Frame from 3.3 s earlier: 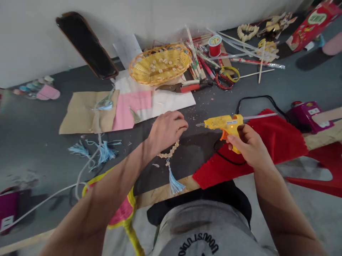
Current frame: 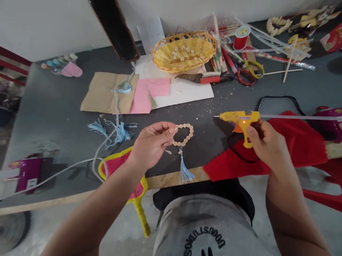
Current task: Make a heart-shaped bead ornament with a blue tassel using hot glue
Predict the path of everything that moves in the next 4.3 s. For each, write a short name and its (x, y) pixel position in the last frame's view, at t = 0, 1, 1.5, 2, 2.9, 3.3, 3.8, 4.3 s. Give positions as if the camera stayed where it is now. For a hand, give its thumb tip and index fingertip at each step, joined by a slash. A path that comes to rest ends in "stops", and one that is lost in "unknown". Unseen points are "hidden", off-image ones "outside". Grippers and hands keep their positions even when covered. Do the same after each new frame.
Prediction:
heart-shaped bead ornament with blue tassel: (182, 136) (176, 138) (172, 139) (177, 137) (177, 136) (180, 135) stops
small cream bead: (177, 129) (153, 152) (160, 155) (168, 157) (171, 155) (175, 153) (179, 152) (181, 151)
left hand: (179, 130)/(177, 130) (151, 152)/(154, 151) (158, 155)/(161, 155) (165, 156)/(168, 156) (169, 154)/(171, 155) (170, 154)/(174, 154) (174, 152)/(177, 153) (177, 151)/(180, 152)

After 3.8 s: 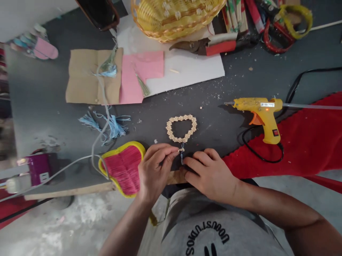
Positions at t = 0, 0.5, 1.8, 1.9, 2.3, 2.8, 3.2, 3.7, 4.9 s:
heart-shaped bead ornament with blue tassel: (182, 129) (182, 130) (183, 130) (183, 130) (184, 133) (182, 136) (178, 142) (170, 146) (172, 141)
left hand: (174, 150)/(178, 151) (176, 149)/(181, 149) (177, 152)/(182, 149) (179, 152)/(182, 150) (179, 153)/(182, 151) (173, 157)/(181, 153) (167, 167)/(164, 157) (182, 160)/(189, 156) (189, 159)/(190, 159)
right hand: (187, 176)/(186, 174) (187, 176)/(183, 173) (186, 177)/(184, 172) (186, 177)/(184, 172) (187, 176)/(184, 172) (190, 177)/(191, 178) (188, 179)/(186, 179) (187, 184)/(184, 187) (189, 156)/(186, 155)

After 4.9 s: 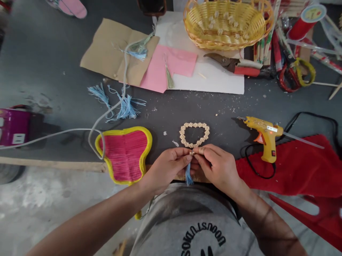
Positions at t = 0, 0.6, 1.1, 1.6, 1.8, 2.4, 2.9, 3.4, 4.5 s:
left hand: (200, 157)/(198, 158) (197, 156)/(197, 158) (196, 150)/(199, 158) (198, 153)/(198, 156) (198, 153)/(198, 156) (198, 153)/(199, 159) (197, 152)/(198, 159) (192, 160)/(195, 161) (186, 168)/(194, 169)
right hand: (198, 155)/(194, 154) (198, 156)/(194, 157) (198, 156)/(194, 156) (198, 157)/(194, 154) (198, 156)/(193, 155) (199, 155)/(193, 156) (197, 155)/(192, 156) (196, 153)/(192, 153) (192, 165)/(190, 164)

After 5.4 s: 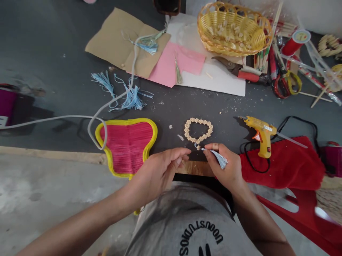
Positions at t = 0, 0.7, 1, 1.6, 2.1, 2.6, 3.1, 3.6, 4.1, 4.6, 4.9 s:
left hand: (182, 158)/(190, 153) (174, 151)/(170, 156) (192, 152)/(194, 148) (189, 146)/(194, 144) (200, 100)/(201, 104) (229, 87)/(222, 97) (266, 119)/(253, 115) (192, 141)/(169, 158) (185, 161)/(182, 164) (191, 164)/(193, 169) (215, 178)/(214, 181)
right hand: (206, 153)/(205, 149) (208, 151)/(206, 149) (209, 150)/(207, 147) (231, 144)/(229, 137) (279, 148)/(273, 143) (282, 146)/(275, 144) (268, 144)/(269, 128) (240, 135)/(228, 123) (232, 142)/(227, 133) (245, 145)/(238, 148) (236, 175)/(234, 181)

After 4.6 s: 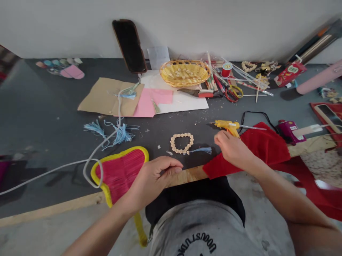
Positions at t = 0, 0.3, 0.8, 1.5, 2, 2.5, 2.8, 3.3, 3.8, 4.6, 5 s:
left hand: (179, 167)/(182, 171) (199, 170)/(201, 174) (201, 180)/(209, 175) (226, 185)/(229, 174) (195, 202)/(212, 203) (181, 152)/(186, 149) (190, 161)/(195, 158) (192, 165)/(195, 157) (198, 160)/(203, 142) (167, 91)/(167, 101) (100, 98)/(97, 85)
right hand: (219, 141)/(215, 145) (217, 164)/(217, 170) (210, 187)/(211, 192) (239, 178)/(240, 184) (232, 154)/(230, 152) (204, 147)/(198, 147) (201, 149)/(199, 151) (250, 191)/(253, 198) (222, 145)/(220, 149) (193, 91)/(197, 98) (228, 111)/(229, 102)

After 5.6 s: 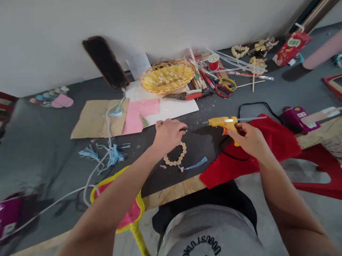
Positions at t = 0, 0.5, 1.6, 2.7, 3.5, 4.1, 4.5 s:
yellow hot glue gun: (227, 125) (230, 128) (218, 137) (224, 124) stops
small cream bead: hidden (187, 124) (184, 129) (179, 177) (183, 171) stops
left hand: (183, 130)/(186, 130) (188, 126)/(186, 126) (187, 130)/(183, 129) (176, 179)/(179, 179) (180, 172)/(182, 173) stops
right hand: (228, 131)/(232, 130) (225, 139)/(219, 140) (217, 146)/(212, 152) (192, 171)/(190, 168) (191, 168)/(192, 170) (189, 170)/(189, 167) (188, 168)/(187, 168)

